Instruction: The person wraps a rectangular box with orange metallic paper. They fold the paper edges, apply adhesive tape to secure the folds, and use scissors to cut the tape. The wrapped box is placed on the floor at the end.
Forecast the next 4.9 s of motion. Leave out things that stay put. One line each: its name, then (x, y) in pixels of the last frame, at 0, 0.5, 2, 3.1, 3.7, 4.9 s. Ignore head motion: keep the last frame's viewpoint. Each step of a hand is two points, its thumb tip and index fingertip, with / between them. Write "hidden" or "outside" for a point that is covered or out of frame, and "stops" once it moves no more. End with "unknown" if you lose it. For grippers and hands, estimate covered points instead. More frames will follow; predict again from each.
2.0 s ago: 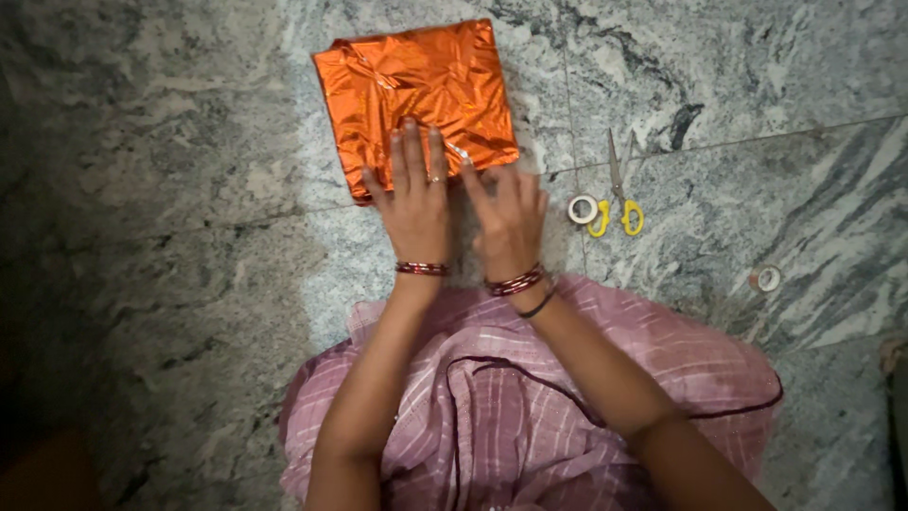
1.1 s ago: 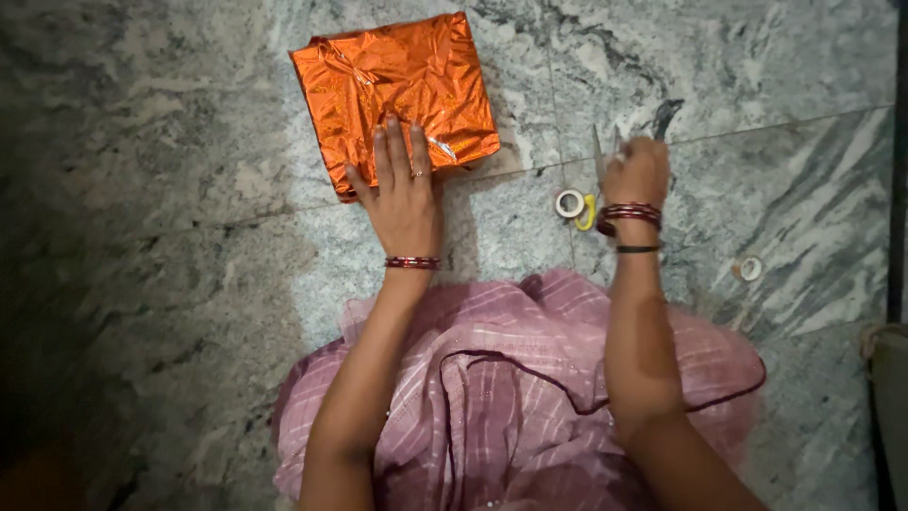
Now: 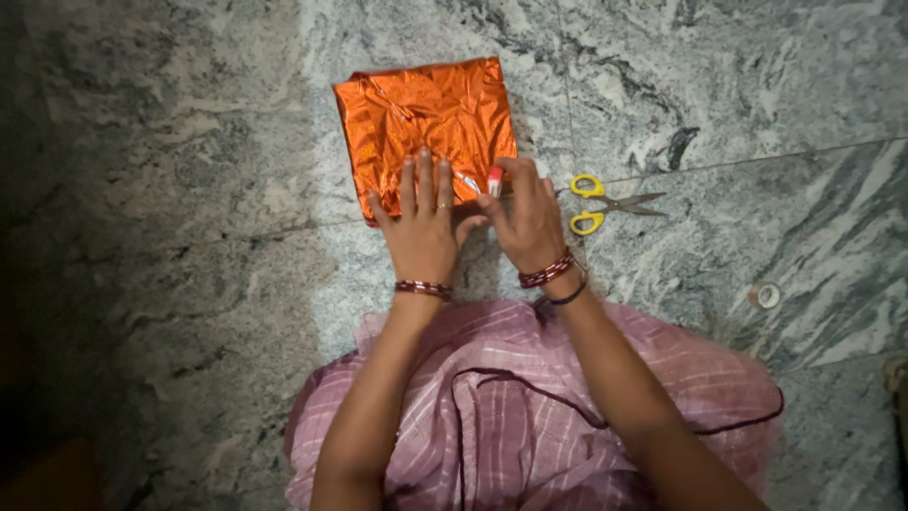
red and white tape roll: (495, 180) (500, 178) (484, 186) (482, 193) (467, 203) (471, 200)
left hand: (482, 220)/(441, 159) (441, 191)/(446, 166) (466, 201)/(459, 186) (469, 208)/(458, 186) (472, 229)/(459, 184) (475, 228)/(461, 184)
right hand: (481, 195)/(500, 163) (485, 193)/(505, 157) (500, 180)/(496, 168) (478, 214)/(491, 166) (476, 220)/(483, 168) (479, 209)/(488, 171)

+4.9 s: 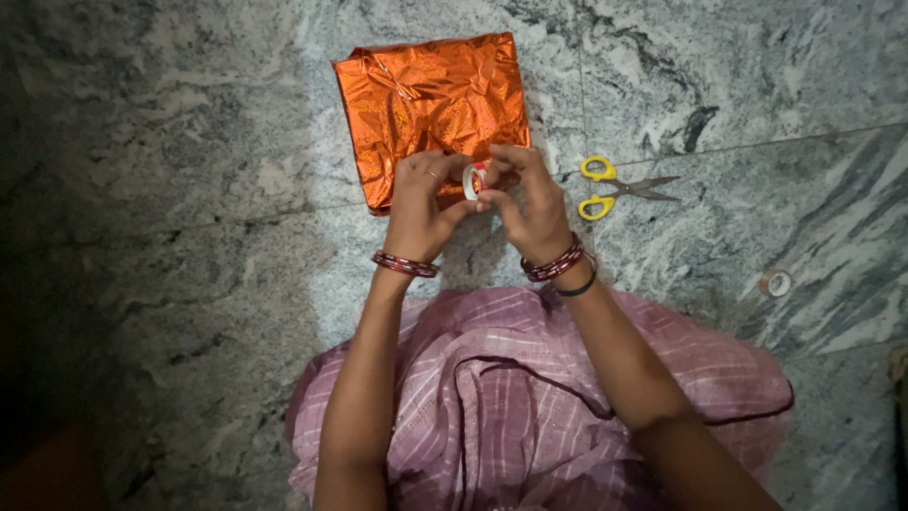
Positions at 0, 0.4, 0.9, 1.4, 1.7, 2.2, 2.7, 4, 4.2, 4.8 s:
left hand: (480, 209)/(466, 162) (478, 206)/(463, 159) (478, 204)/(465, 158) (479, 202)/(466, 155) (479, 203)/(465, 159) (477, 202)/(464, 157) (476, 201)/(463, 155) (486, 188)/(461, 163) (485, 188)/(457, 162) (489, 195)/(461, 164)
right hand: (485, 189)/(495, 149) (490, 188)/(495, 154) (497, 189)/(493, 148) (500, 185)/(504, 152) (500, 181)/(500, 153) (498, 182)/(501, 144) (500, 186)/(502, 147) (492, 182)/(505, 166) (517, 180)/(510, 145) (497, 177)/(489, 158)

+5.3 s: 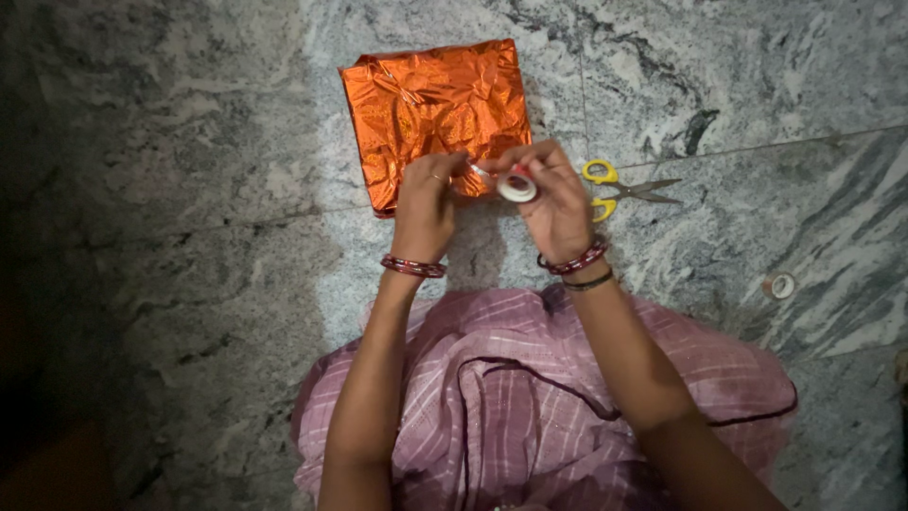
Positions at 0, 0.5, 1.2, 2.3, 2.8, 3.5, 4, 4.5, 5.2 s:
box wrapped in orange metallic paper: (437, 126) (440, 120) (449, 144) (450, 146) (448, 143) (451, 147) (452, 151) stops
red and white tape roll: (516, 186) (489, 193) (562, 178) (540, 180) (538, 178) (483, 212) (490, 207) (500, 197) (483, 204)
left hand: (457, 186)/(464, 149) (456, 183)/(465, 148) (466, 205)/(446, 155) (452, 176)/(451, 168) (448, 166)/(433, 161) (438, 156)/(430, 113) (457, 219)/(458, 178) (468, 204)/(463, 182) (467, 206)/(463, 183)
right hand: (535, 162)/(525, 159) (496, 180)/(489, 179) (569, 139)/(563, 139) (545, 145)/(540, 148) (546, 144)/(539, 146) (484, 189)/(480, 186) (490, 181)/(486, 178) (486, 203)/(475, 185) (498, 207)/(465, 187)

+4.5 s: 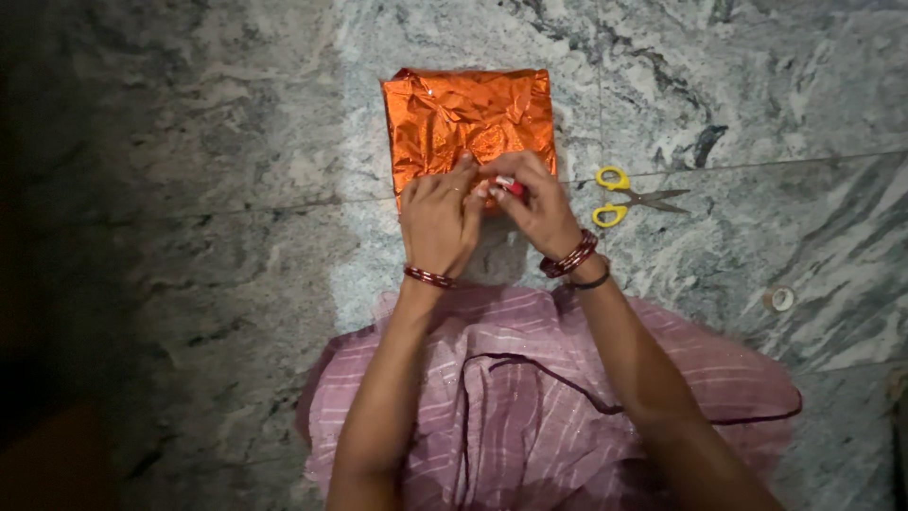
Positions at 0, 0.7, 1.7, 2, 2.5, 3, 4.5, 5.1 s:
red and white tape roll: (511, 186) (493, 193) (509, 186) (507, 164) (516, 149) (495, 166) (482, 159) (484, 157)
left hand: (479, 191)/(475, 170) (478, 194)/(474, 170) (471, 191)/(473, 168) (466, 193)/(469, 161) (466, 196)/(472, 156) (467, 170)/(458, 154) (445, 160)/(435, 158) (443, 157)/(429, 161)
right hand: (497, 192)/(487, 173) (508, 197)/(477, 174) (516, 177)/(515, 132) (514, 168)/(517, 138) (521, 163)/(530, 148) (502, 168)/(515, 155) (503, 163)/(505, 146) (504, 163)/(500, 148)

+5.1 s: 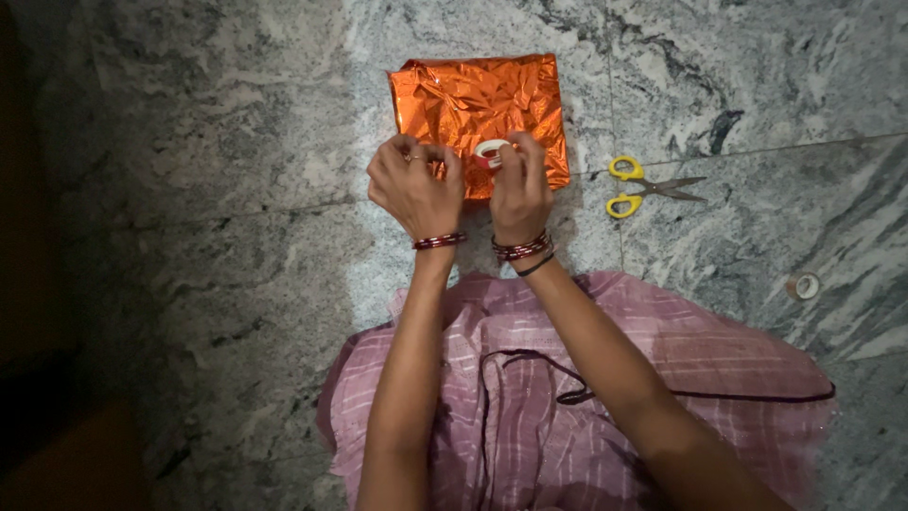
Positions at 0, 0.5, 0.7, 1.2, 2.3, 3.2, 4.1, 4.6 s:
left hand: (449, 154)/(436, 158) (450, 151)/(408, 149) (451, 151)/(437, 148) (471, 188)/(454, 155) (491, 191)/(466, 151) (502, 206)/(465, 152) (485, 195)/(474, 150) (484, 193)/(475, 149)
right hand: (511, 159)/(507, 144) (508, 161)/(505, 143) (508, 163)/(506, 141) (503, 155)/(505, 138) (512, 151)/(510, 136) (519, 150)/(525, 130) stops

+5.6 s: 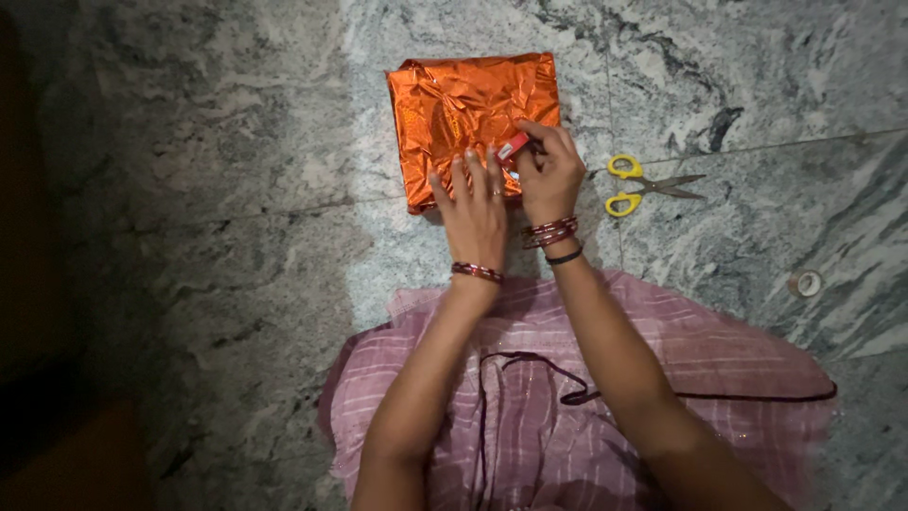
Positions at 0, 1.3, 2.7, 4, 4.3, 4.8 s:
red and white tape roll: (512, 146) (509, 141) (501, 135) (487, 135) stops
yellow-handled scissors: (650, 186) (650, 186) (641, 190) (523, 221) (530, 212) (534, 192)
left hand: (488, 192)/(485, 147) (495, 191)/(497, 155) (491, 124)/(478, 106) (478, 133)/(466, 123) (482, 140)/(472, 128) (475, 145)/(467, 134)
right hand: (525, 147)/(523, 124) (523, 148)/(527, 120) (613, 204)/(645, 201) (553, 235)/(508, 239) (554, 228)/(512, 231) (555, 206)/(514, 210)

